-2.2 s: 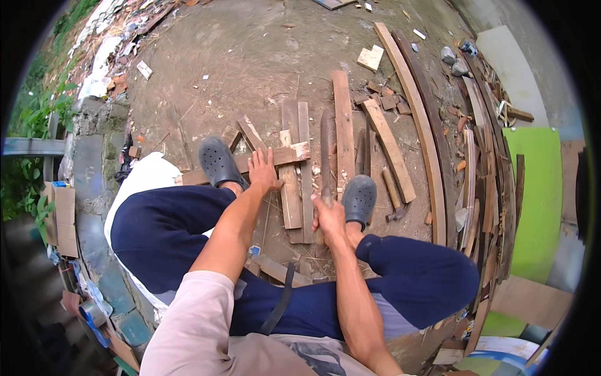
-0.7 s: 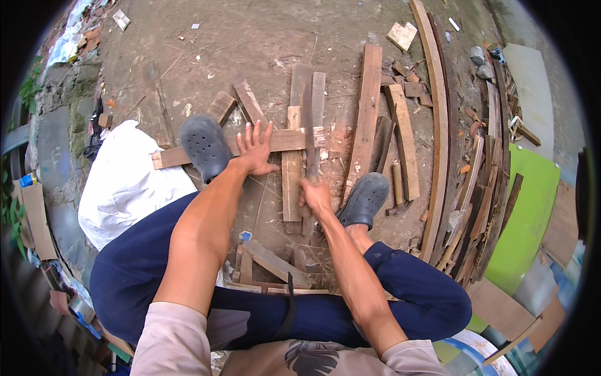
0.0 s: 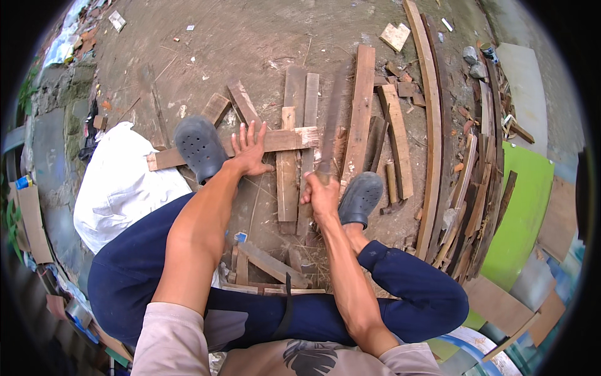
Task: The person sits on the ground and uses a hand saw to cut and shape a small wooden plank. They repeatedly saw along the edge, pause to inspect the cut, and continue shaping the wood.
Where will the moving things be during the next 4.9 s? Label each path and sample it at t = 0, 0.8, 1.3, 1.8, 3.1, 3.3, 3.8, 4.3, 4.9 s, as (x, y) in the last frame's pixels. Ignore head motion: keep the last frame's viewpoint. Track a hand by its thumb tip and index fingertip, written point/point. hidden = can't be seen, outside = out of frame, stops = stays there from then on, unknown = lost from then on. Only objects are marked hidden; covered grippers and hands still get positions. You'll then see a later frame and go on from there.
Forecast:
machete with wooden handle: (328, 146) (314, 155) (331, 151) (309, 170) (343, 149) (307, 170) (332, 150) (336, 156) (331, 155)
right hand: (307, 173)/(308, 179) (298, 177)/(302, 182) (307, 179)/(310, 184) (298, 191)/(301, 200) (315, 182)/(315, 192) (299, 190)/(303, 200) (315, 180)/(320, 191) (305, 190)/(308, 199) (309, 190)/(310, 196)

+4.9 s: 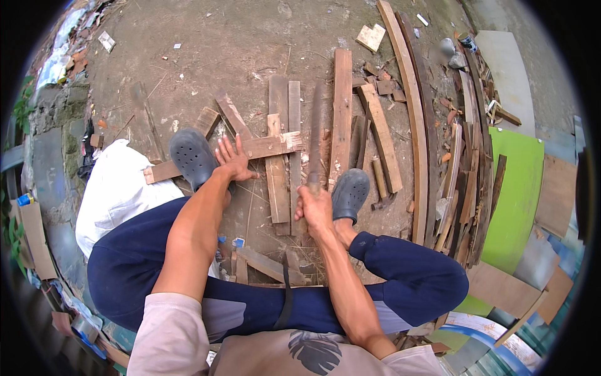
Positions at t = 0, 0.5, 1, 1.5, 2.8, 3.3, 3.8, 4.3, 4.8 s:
machete with wooden handle: (315, 155) (316, 161) (294, 170) (325, 151) (329, 164) (328, 172) (322, 178) (316, 182) (301, 180)
right hand: (297, 190)/(299, 195) (288, 195)/(291, 201) (287, 196)/(293, 201) (303, 186)/(306, 191) (315, 183)/(316, 187) (316, 191)/(317, 197) (310, 202)/(312, 209) (303, 204)/(306, 212) (294, 201)/(297, 207)

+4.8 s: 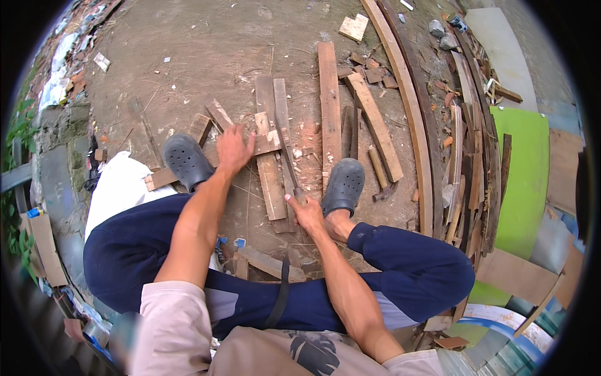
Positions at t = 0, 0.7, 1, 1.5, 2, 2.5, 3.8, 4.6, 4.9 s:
short wooden plank with notched ends: (214, 159) (212, 158) (221, 162) (227, 169) stops
machete with wooden handle: (292, 175) (292, 166) (303, 156) (309, 146) (320, 131) (307, 155) (295, 157) (297, 157) (290, 164)
left hand: (254, 137)/(244, 125) (228, 166)/(221, 144) (237, 173)/(232, 149) (243, 177)/(230, 163) stops
right hand: (286, 196)/(292, 202) (288, 198)/(293, 201) (294, 191)/(299, 194) (294, 176)/(299, 181) (293, 167)/(297, 175) (284, 180)/(289, 185) (282, 178)/(287, 182) (283, 177)/(289, 184) (277, 182)/(284, 186)

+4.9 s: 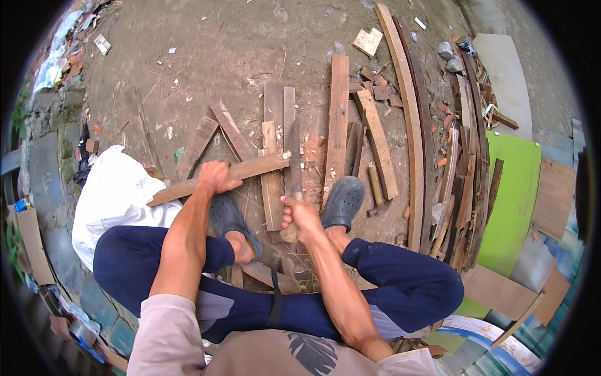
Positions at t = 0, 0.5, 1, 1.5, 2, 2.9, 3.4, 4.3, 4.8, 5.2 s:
machete with wooden handle: (296, 179) (289, 179) (301, 177) (330, 157) (293, 186) (288, 181) (311, 179) (338, 167) (296, 188) (293, 188)
right hand: (282, 196)/(288, 200) (280, 193)/(286, 198) (287, 194)/(293, 199) (293, 189)/(300, 192) (285, 199)/(290, 200) (288, 196)/(288, 203) (295, 200)/(301, 203) (300, 200)/(304, 202) (290, 204)/(295, 204) (285, 209)/(288, 208)

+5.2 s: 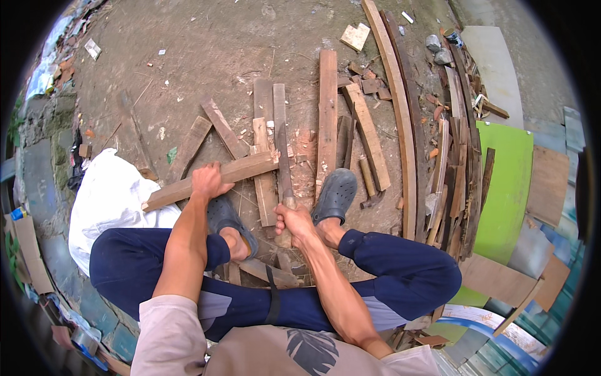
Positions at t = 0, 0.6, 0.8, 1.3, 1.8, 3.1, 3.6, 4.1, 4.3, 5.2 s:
short wooden plank with notched ends: (215, 177) (217, 174) (216, 176) (216, 176) (216, 174) (216, 174) (216, 174) (216, 171) (215, 171) (237, 224)
machete with wooden handle: (285, 182) (332, 155) (287, 184) (309, 166) (330, 158) (321, 158) (278, 179) (301, 169) (294, 181) (340, 193)
left hand: (232, 184)/(217, 167) (231, 185)/(216, 169) (231, 184)/(216, 168) (230, 185)/(215, 170) (230, 184)/(215, 169) (229, 184)/(215, 170) (229, 185)/(214, 169) (226, 180)/(212, 164) (230, 176)/(214, 160) (298, 107)/(288, 114)
right hand: (279, 203)/(282, 203) (292, 193)/(296, 191) (280, 205)/(283, 204) (289, 196)/(294, 195) (291, 197)/(295, 197) (283, 196)/(287, 194) (267, 202)/(270, 203) (277, 191)/(281, 192) (279, 187)/(285, 189) (321, 226)/(325, 224)

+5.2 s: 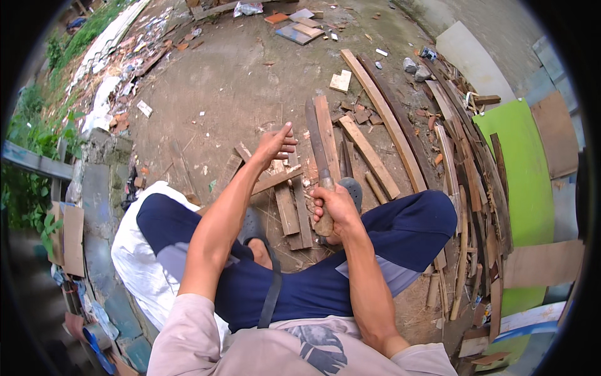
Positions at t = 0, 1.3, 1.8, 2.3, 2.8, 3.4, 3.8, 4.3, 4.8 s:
machete with wooden handle: (320, 163) (311, 188) (304, 182) (304, 188) (316, 176) (308, 176) (318, 169) (325, 165) (332, 162)
left hand: (290, 124)/(291, 137) (282, 197)/(260, 189) stops
right hand: (313, 191)/(317, 191) (304, 209)/(308, 209) (300, 198)/(304, 201) (300, 204)/(303, 209) (302, 198)/(306, 201) (298, 198)/(301, 203) (304, 191)/(307, 196) stops

